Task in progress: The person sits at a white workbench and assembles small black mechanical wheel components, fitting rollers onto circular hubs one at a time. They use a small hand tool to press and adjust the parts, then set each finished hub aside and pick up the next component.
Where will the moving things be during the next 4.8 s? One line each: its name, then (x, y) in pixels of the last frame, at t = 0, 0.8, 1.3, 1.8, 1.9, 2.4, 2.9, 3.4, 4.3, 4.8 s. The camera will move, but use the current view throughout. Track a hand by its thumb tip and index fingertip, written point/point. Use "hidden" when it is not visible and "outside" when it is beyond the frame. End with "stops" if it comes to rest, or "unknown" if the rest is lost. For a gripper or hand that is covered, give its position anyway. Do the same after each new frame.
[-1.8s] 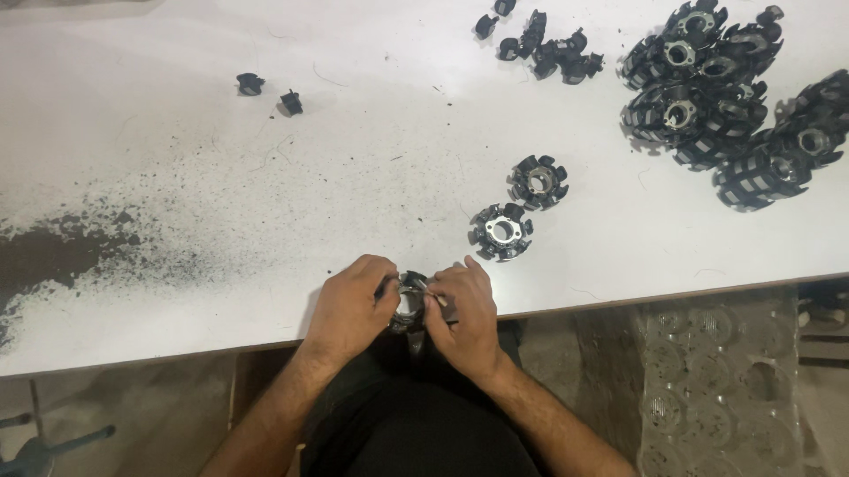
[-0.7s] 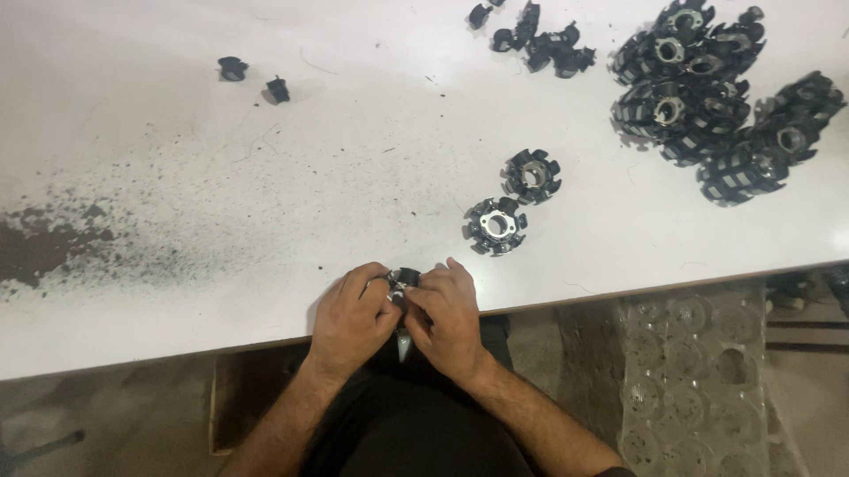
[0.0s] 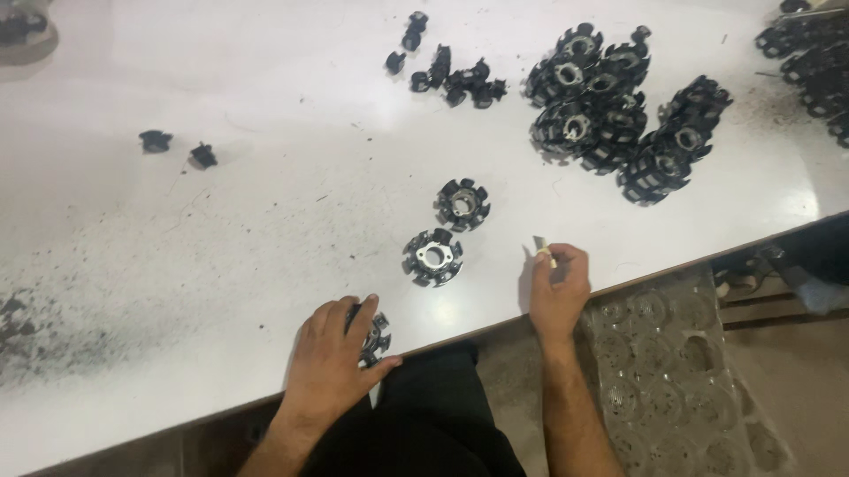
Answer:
small knife with taped handle: (545, 253) (551, 250) (586, 262) (581, 243) (579, 237) (479, 220) (472, 209) (476, 224) (407, 254) (408, 251)
black toothed circular hub: (366, 334) (472, 185) (624, 156) (629, 143) stops
black toothed hub with bright silver centre: (432, 257) (468, 195) (543, 174) (612, 154) stops
black toothed hub with dull grey centre: (462, 204) (465, 202) (535, 181) (600, 163) stops
small black spool-shaped roller: (203, 156) (203, 156) (203, 156) (203, 156) (203, 156) (203, 156) (284, 203) (364, 249) (394, 282) (397, 279)
left hand: (398, 364)/(374, 293) (501, 211)/(495, 149) (655, 187)/(667, 117) (345, 292)/(328, 273) (301, 333)/(283, 319) (238, 96)/(193, 68) (370, 207)/(372, 182) (380, 256)/(352, 248) (391, 295)/(389, 287) (390, 293)/(388, 266)
right hand: (542, 253)/(551, 247) (548, 253)/(556, 247) (575, 269)/(593, 265) (574, 248)/(573, 244) (572, 237)/(573, 228) (469, 212)/(469, 207) (466, 205)/(464, 198) (485, 233)/(478, 225) (399, 288)/(404, 263) (396, 284)/(405, 258)

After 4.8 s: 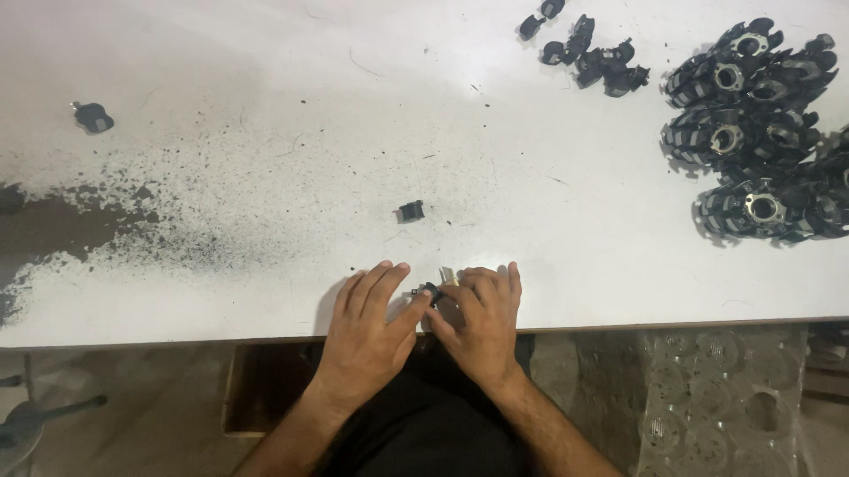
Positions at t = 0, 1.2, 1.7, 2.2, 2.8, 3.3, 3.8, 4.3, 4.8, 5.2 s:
small knife with taped handle: (450, 278) (449, 326) (448, 327) (442, 324) (465, 275) (455, 274) (454, 276) (451, 326) (450, 328) (538, 270)
small black spool-shaped roller: (430, 294) (431, 292) (432, 292) (430, 292) (434, 287) (436, 292) (434, 297) (440, 298) (438, 300) (495, 250)
left hand: (417, 326)/(421, 296) (422, 311)/(422, 300) (424, 305)/(420, 299) (419, 307)/(419, 300) (418, 307)/(414, 279) (414, 302)/(412, 291) (417, 298)/(415, 290) (425, 308)/(417, 307) (425, 310)/(418, 310) (418, 251)/(403, 215)
right hand: (427, 311)/(444, 287) (438, 322)/(441, 312) (436, 323)/(440, 314) (435, 322)/(437, 318) (453, 305)/(453, 287) (433, 310)/(447, 284) (434, 316)/(444, 287) (445, 328)/(451, 317) (442, 330)/(444, 319) (524, 281)/(531, 276)

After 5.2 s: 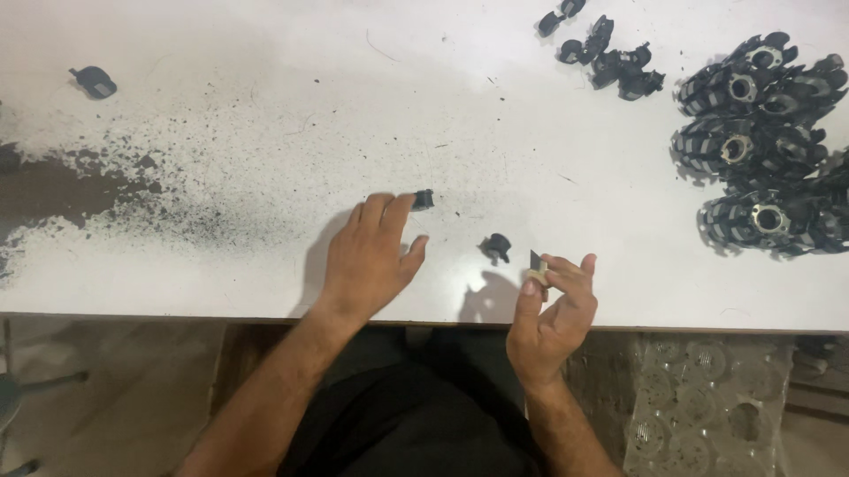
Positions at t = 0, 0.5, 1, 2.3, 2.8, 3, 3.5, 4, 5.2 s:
small knife with taped handle: (539, 269) (458, 261) (457, 271) (447, 324) (440, 323) (445, 322) (442, 319) (453, 261) (450, 277)
small black spool-shaped roller: (496, 246) (536, 236) stops
small black spool-shaped roller: (421, 200) (436, 277) (437, 287) (431, 288) (428, 289) (428, 289) (430, 289) (436, 284) (437, 298)
left hand: (419, 242)/(406, 205) (438, 305)/(424, 285) (421, 301)/(422, 287) (422, 302)/(418, 297) (417, 305)/(419, 294) (418, 305)/(419, 294) (416, 305)/(419, 295) (419, 295)/(427, 271) (423, 306)/(424, 293)
right hand: (524, 279)/(532, 275) (456, 304)/(450, 272) (430, 304)/(447, 281) (436, 319)/(441, 310) (434, 320)/(437, 315) (438, 318)/(441, 313) (436, 314)/(436, 307) (436, 303)/(443, 274) (432, 316)/(442, 293)

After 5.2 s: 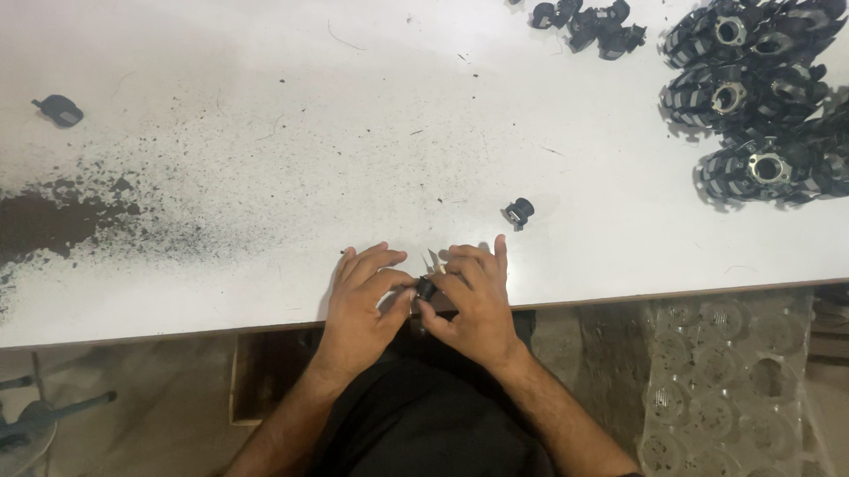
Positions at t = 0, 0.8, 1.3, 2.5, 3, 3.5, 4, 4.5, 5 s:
small knife with taped handle: (436, 264) (437, 268) (435, 268) (437, 310) (443, 307) (442, 310) (442, 312) (443, 307) (448, 284)
small black spool-shaped roller: (424, 286) (417, 290) (419, 293) (433, 290) (440, 283) (435, 285) (437, 285) (443, 282) (467, 278)
left hand: (411, 296)/(411, 283) (404, 289)/(401, 283) (414, 301)/(416, 286) (415, 292)/(415, 293) (420, 284)/(421, 282) (421, 288)/(418, 291) (424, 289)/(422, 292) (427, 288)/(425, 291) (303, 299)/(307, 292)
right hand: (423, 304)/(429, 280) (419, 307)/(435, 286) (423, 312)/(431, 280) (436, 319)/(442, 310) (440, 315)/(445, 307) (436, 314)/(441, 307) (437, 315)/(442, 307) (444, 314)/(444, 307) (455, 306)/(445, 295)

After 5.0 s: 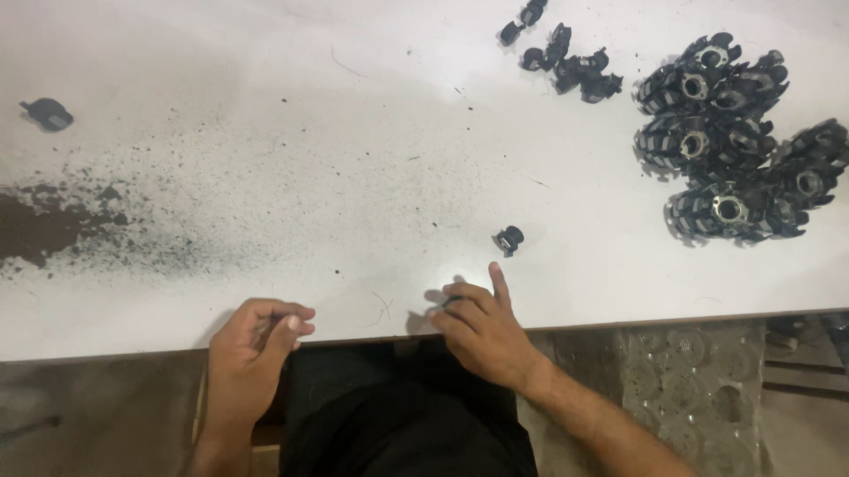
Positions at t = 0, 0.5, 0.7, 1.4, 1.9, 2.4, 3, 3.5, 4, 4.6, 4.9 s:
small knife with taped handle: (436, 310) (470, 179) (327, 352) (479, 293) (495, 286) (483, 300) (446, 285) (453, 290) (450, 336) (447, 341) (444, 341)
small black spool-shaped roller: (509, 240) (553, 118) (568, 94) stops
small black spool-shaped roller: (450, 303) (601, 117) (635, 92) stops
small black spool-shaped roller: (48, 114) (48, 114) (48, 114) (357, 213) (402, 239) stops
small black spool-shaped roller: hidden outside outside outside outside (372, 330) (425, 309) stops
left hand: (292, 322)/(296, 315) (71, 289)/(53, 278) outside (376, 266)/(374, 225) (317, 290)/(294, 258) (376, 355)/(378, 323) (403, 324)/(424, 297) (417, 330)/(414, 318) (419, 326)/(417, 317) (418, 326)/(419, 320) (426, 329)/(426, 323)
right hand: (443, 332)/(434, 321) (473, 184)/(480, 160) (333, 358)/(325, 348) (486, 303)/(488, 284) (501, 299)/(508, 282) (485, 332)/(475, 317) (431, 328)/(444, 303) (430, 325)/(449, 307) (442, 339)/(450, 328) (436, 340)/(442, 331) (433, 343)/(440, 334)

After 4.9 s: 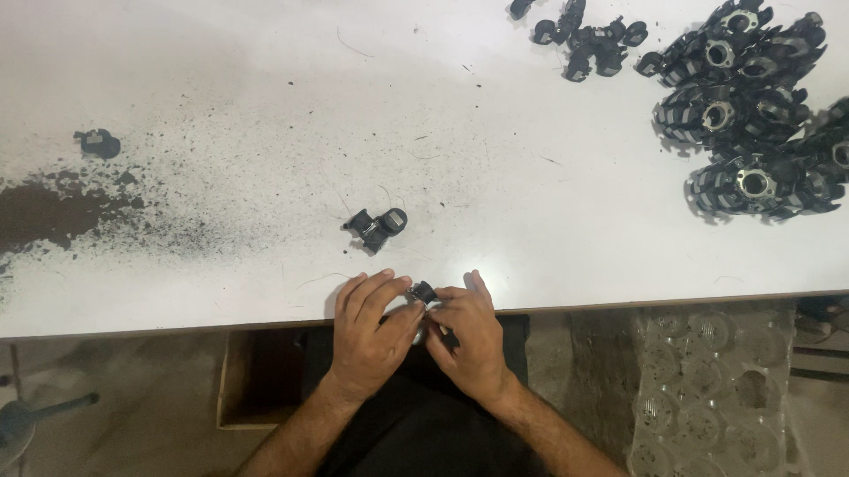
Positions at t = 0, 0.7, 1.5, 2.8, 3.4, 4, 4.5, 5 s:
small knife with taped handle: (438, 323) (434, 327) (432, 321) (444, 283) (435, 330) (436, 329) (478, 281) (451, 258)
small black spool-shaped roller: (421, 291) (419, 293) (416, 292) (417, 301) (419, 302) (419, 301) (460, 265) (493, 234)
small black spool-shaped roller: (374, 238) (374, 238) (374, 238) (374, 238) (374, 238) (374, 238) (373, 240) (403, 285)
left hand: (419, 311)/(418, 304) (407, 308)/(406, 301) (406, 308)/(406, 299) (398, 301)/(394, 295) (406, 315)/(399, 315) (404, 313)/(399, 313) (381, 262)/(351, 234) (421, 288)/(396, 262)
right hand: (427, 325)/(432, 315) (426, 327)/(431, 322) (427, 322)/(427, 316) (423, 321)/(428, 291) (425, 331)/(428, 318) (426, 330)/(427, 317) (480, 290)/(479, 285) (438, 305)/(438, 273)

